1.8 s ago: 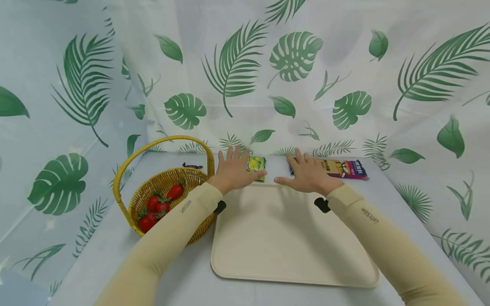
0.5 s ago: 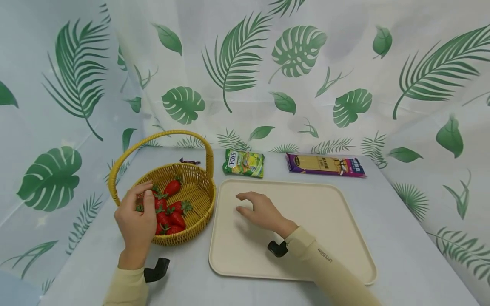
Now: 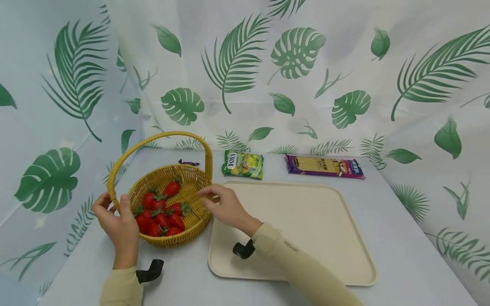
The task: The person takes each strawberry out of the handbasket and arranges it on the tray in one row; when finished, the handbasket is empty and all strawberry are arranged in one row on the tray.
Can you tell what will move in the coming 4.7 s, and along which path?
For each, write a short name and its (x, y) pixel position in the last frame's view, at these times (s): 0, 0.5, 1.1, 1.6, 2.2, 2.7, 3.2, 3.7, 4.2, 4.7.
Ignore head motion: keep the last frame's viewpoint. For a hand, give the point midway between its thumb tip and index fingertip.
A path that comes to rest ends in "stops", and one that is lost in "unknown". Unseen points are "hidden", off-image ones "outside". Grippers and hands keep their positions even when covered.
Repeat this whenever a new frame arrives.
red strawberry: (176, 221) (176, 221) (177, 222) (175, 223) (174, 212) (208, 196) (233, 193) (224, 204) stops
right hand: (209, 197) (181, 206) (176, 217) (181, 227) (179, 211) (214, 193) (238, 189) (230, 200) stops

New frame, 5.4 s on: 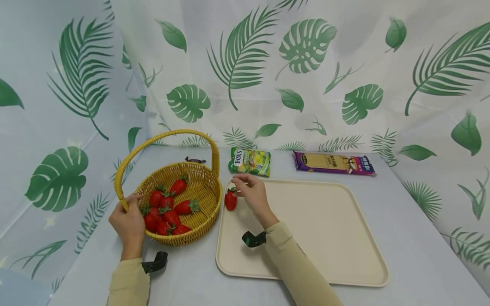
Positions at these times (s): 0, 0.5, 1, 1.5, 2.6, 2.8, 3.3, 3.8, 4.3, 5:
red strawberry: (181, 229) (181, 229) (181, 229) (182, 230) (182, 225) (181, 216) (201, 205) (230, 195) (252, 195) (251, 199)
right hand: (241, 178) (201, 192) (188, 199) (189, 226) (184, 220) (182, 209) (204, 200) (236, 191) (258, 190) (258, 194)

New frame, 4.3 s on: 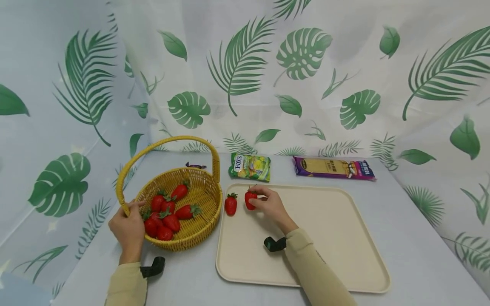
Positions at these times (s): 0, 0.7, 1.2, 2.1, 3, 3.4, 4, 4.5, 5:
red strawberry: (251, 200) (250, 204) (245, 205) stops
right hand: (257, 194) (257, 198) (254, 200) (254, 200) (216, 194) (185, 208) (179, 223) (182, 234) (180, 232)

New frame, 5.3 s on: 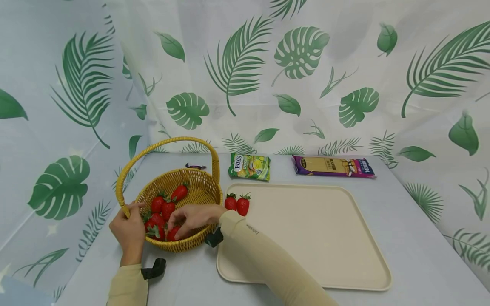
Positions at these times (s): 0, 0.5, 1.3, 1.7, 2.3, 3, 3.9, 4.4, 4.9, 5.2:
red strawberry: (174, 233) (176, 228) (213, 209) (234, 202) (255, 195) (259, 205) stops
right hand: (182, 235) (178, 228) (218, 204) (239, 197) (261, 191) (265, 201) (262, 201) (272, 188) (246, 187) (227, 190)

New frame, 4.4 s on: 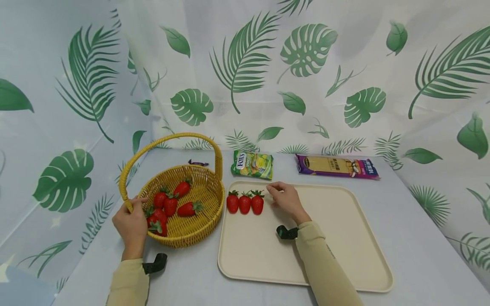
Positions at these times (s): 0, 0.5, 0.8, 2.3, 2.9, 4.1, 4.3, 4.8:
red strawberry: (187, 210) (187, 210) (187, 210) (186, 215) (185, 219) (185, 213) (181, 208) (201, 198)
right hand: (275, 187) (249, 185) (230, 188) (193, 216) (193, 222) (190, 218) (188, 211) (207, 197)

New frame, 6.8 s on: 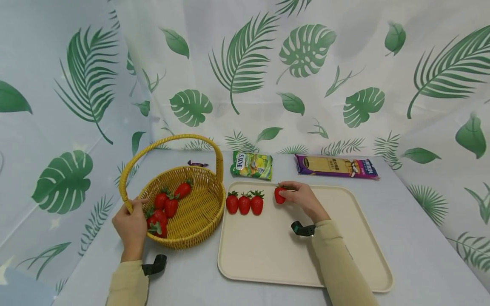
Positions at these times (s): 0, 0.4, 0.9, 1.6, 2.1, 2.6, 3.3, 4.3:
red strawberry: (280, 195) (276, 202) (273, 204) stops
right hand: (287, 189) (283, 196) (282, 198) (280, 199) (280, 197) (287, 177) (213, 196) (169, 207)

